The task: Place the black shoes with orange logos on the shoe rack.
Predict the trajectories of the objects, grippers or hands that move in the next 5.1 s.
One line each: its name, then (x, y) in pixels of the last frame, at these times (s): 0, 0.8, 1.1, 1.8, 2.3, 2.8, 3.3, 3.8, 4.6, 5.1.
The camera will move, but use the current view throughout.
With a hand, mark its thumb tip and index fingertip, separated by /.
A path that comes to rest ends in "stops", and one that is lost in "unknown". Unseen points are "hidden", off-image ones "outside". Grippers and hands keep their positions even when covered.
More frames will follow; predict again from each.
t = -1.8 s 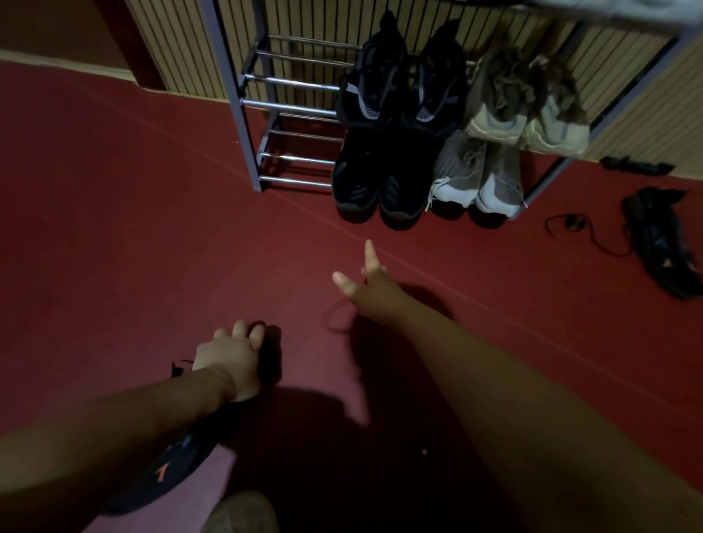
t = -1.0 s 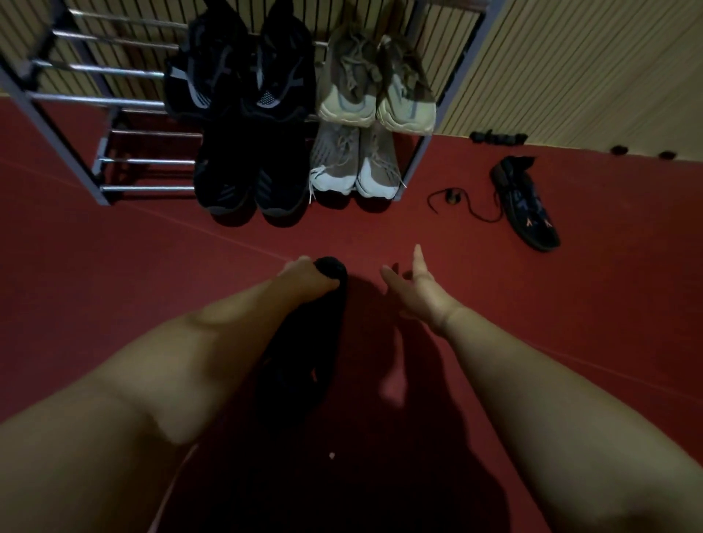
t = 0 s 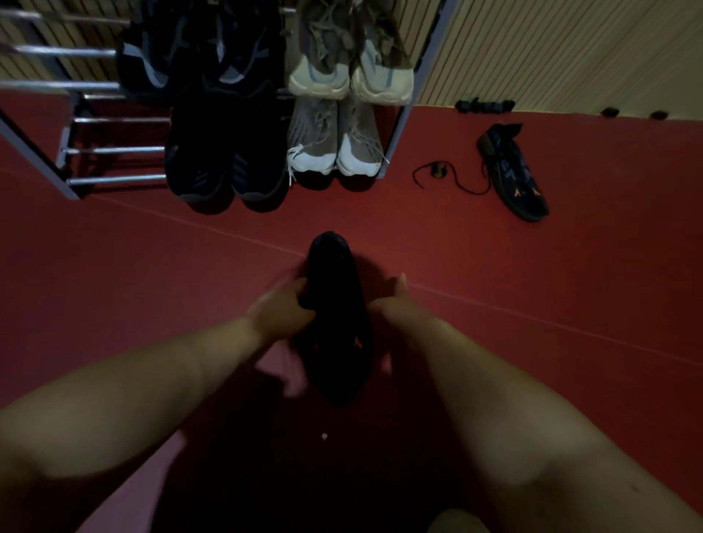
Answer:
black shoe with orange logos: (335, 313) (330, 267) (330, 267) (330, 267) (330, 267) (330, 267) (330, 267) (330, 267) (322, 304) (337, 280)
black shoe with orange logos: (513, 173) (513, 173) (513, 173) (513, 198) (494, 234) (487, 252) (454, 221) (298, 234) (237, 314) (257, 315)
left hand: (325, 314)/(319, 290) (501, 190)/(485, 151) (477, 187)/(462, 155) (466, 202)/(454, 174) (459, 246)/(438, 218) (449, 257)/(438, 235) (449, 286)/(443, 239) (268, 286)/(282, 245) (231, 384)/(211, 318) (231, 391)/(213, 300)
right hand: (361, 307)/(404, 274) (512, 223)/(553, 199) (503, 204)/(548, 183) (496, 233)/(547, 220) (476, 270)/(528, 248) (470, 260)/(521, 243) (436, 226)/(482, 214) (357, 271)/(402, 240) (329, 362)/(339, 316) (353, 337)/(380, 276)

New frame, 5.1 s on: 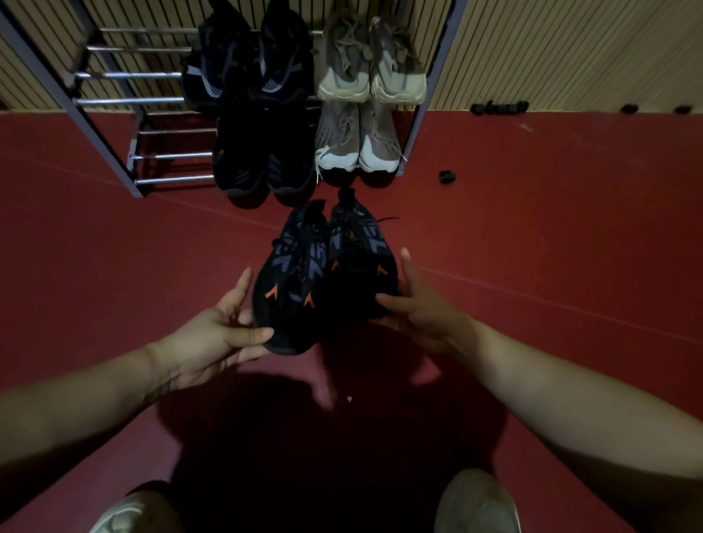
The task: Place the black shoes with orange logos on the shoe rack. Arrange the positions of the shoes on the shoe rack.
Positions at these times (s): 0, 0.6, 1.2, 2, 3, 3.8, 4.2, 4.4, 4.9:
black shoe with orange logos: (360, 258) (345, 151) (273, 135) (145, 54) (157, 47) (127, 24) stops
black shoe with orange logos: (293, 280) (258, 176) (165, 178) (82, 66) (97, 64) (38, 9) stops
left hand: (273, 339)/(256, 269) (250, 264)/(224, 178) (142, 277)/(128, 186) (85, 106)/(44, 56) (104, 118)/(66, 80) outside outside outside outside
right hand: (375, 301)/(398, 252) (366, 226)/(384, 155) (300, 218)/(311, 154) (157, 82)/(163, 26) (160, 69)/(196, 43) (52, 6)/outside outside outside outside

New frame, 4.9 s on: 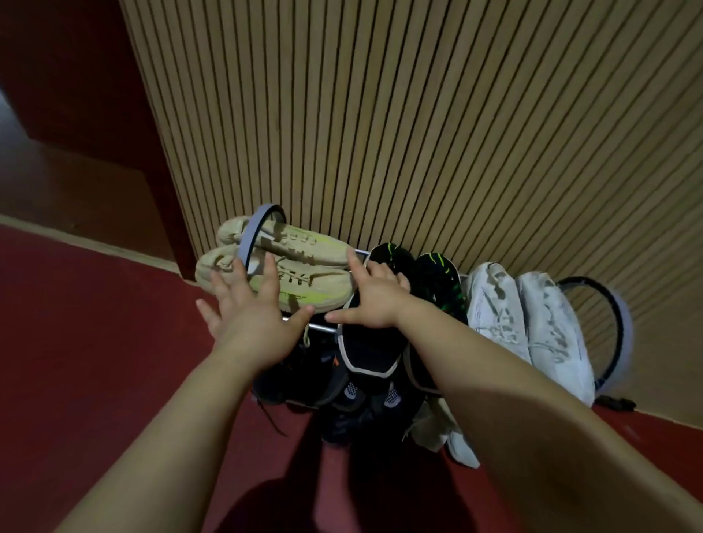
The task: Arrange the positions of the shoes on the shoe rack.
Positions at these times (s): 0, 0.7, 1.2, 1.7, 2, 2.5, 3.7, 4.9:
beige knit sneaker: (280, 281) (280, 281) (322, 277) (387, 293) (406, 309) (438, 308) (439, 293) (439, 293)
beige knit sneaker: (286, 242) (286, 242) (286, 242) (286, 242) (286, 242) (286, 242) (294, 247) (284, 282)
left hand: (311, 299)/(266, 247) (316, 302)/(276, 243) (322, 323)/(288, 266) (320, 303)/(281, 247) (368, 348)/(343, 292) (406, 360)/(398, 319) (324, 306)/(303, 254) (280, 333)/(249, 278)
right hand: (322, 316)/(349, 244) (298, 296)/(306, 216) (300, 305)/(309, 235) (399, 318)/(348, 260) (410, 344)/(369, 283) (455, 330)/(402, 305) (324, 265)/(305, 204) (302, 287)/(320, 235)

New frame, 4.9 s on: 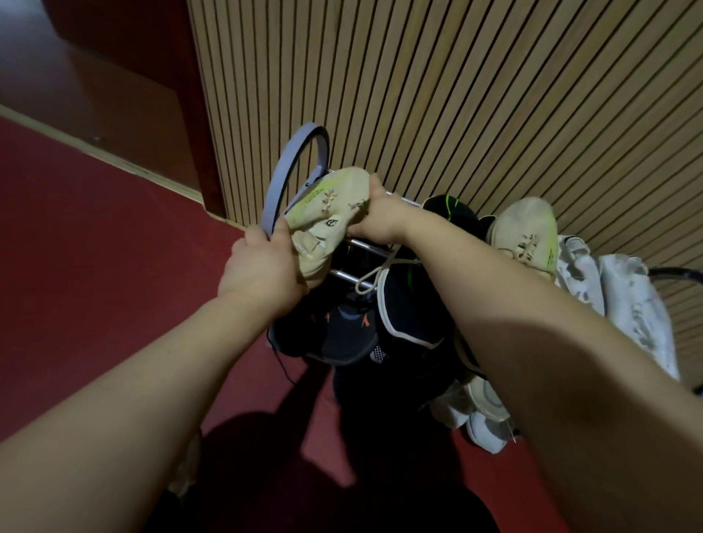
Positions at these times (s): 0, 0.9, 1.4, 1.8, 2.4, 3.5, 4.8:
beige knit sneaker: (523, 251) (523, 251) (523, 251) (523, 251) (505, 247) (386, 231) (411, 250)
black sneaker with green stripes: (501, 343) (501, 343) (501, 343) (501, 343) (501, 343) (501, 343) (509, 284)
left hand: (312, 279)/(282, 209) (311, 259)/(288, 207) (330, 261)/(293, 194) (474, 345)/(453, 257) (469, 321)/(470, 240) (354, 292)/(342, 216) (438, 348)/(448, 289)
right hand: (342, 231)/(370, 172) (337, 226)/(359, 167) (340, 223)/(365, 164) (492, 288)/(547, 247) (459, 313)/(532, 247) (340, 272)/(382, 223) (483, 310)/(553, 284)

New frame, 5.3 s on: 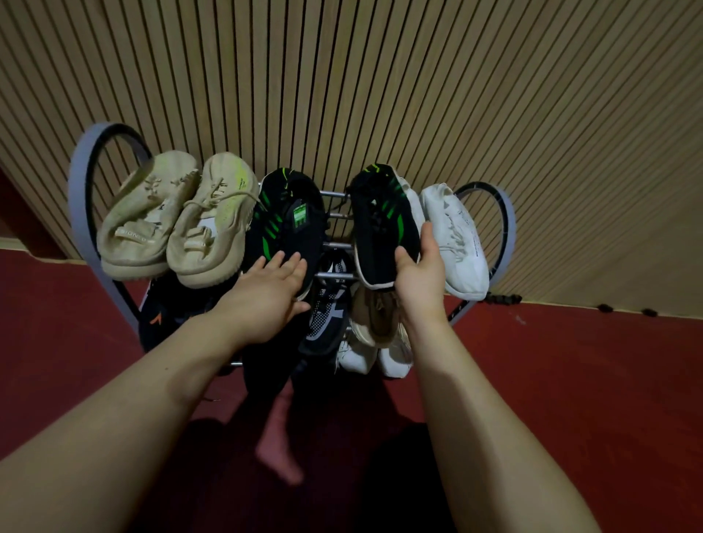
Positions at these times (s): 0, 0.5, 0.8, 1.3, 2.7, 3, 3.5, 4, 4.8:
black sneaker with green stripes: (286, 225) (286, 225) (286, 225) (253, 198) (261, 196) (261, 192) (282, 210) (307, 213) (326, 230)
black sneaker with green stripes: (384, 225) (414, 224) (409, 220) stops
left hand: (308, 298)/(304, 251) (309, 307)/(305, 250) (288, 307)/(292, 243) (253, 287)/(224, 210) (255, 285)/(226, 217) (255, 286)/(228, 217) (257, 285)/(224, 213) (261, 289)/(225, 210) (263, 296)/(231, 216)
right hand: (398, 248)/(426, 224) (416, 251)/(448, 221) (304, 256)/(332, 239) (251, 210)/(273, 178) (275, 201)/(289, 160) (281, 193)/(285, 167) (309, 215)/(304, 217) (330, 212)/(321, 210) (309, 253)/(312, 172)

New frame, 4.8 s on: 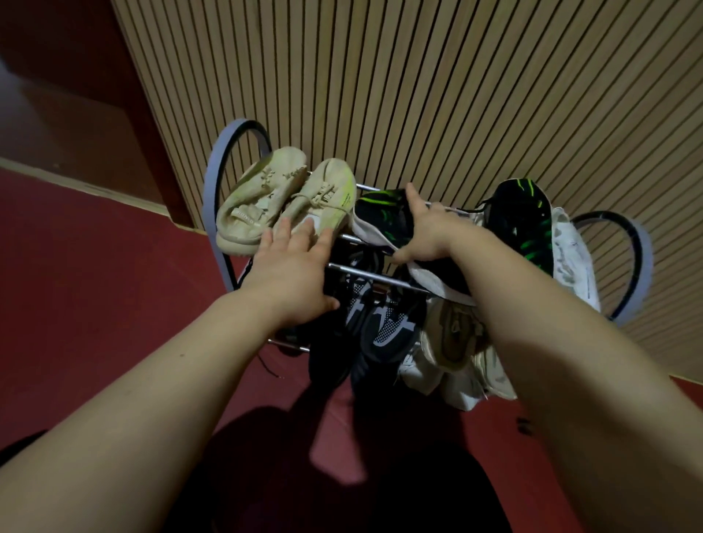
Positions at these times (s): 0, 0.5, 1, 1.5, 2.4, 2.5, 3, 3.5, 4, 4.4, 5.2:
black sneaker with green stripes: (415, 240) (417, 244) (406, 255) (435, 243) (435, 243) (436, 242) (433, 270) (433, 270) (438, 239) (446, 233) (435, 246)
black sneaker with green stripes: (518, 231) (518, 231) (518, 231) (518, 231) (515, 250) (514, 250) (455, 218) (452, 241) (379, 221) (402, 225) (378, 228)
left hand: (342, 293)/(328, 212) (367, 300)/(345, 221) (401, 318)/(381, 240) (438, 305)/(419, 232) (414, 293)/(414, 225) (414, 292)/(415, 224) (403, 269)/(375, 181) (434, 297)/(419, 213) (376, 257)/(328, 188) (420, 275)/(374, 203) (377, 290)/(369, 222)
right hand: (393, 260)/(411, 179) (426, 266)/(366, 221) (433, 264)/(429, 209) (474, 280)/(533, 236) (469, 245)/(552, 217) (476, 251)/(552, 210) (493, 257)/(450, 172) (461, 267)/(465, 202) (397, 258)/(417, 200) (406, 275)/(442, 210) (384, 206)/(375, 182)

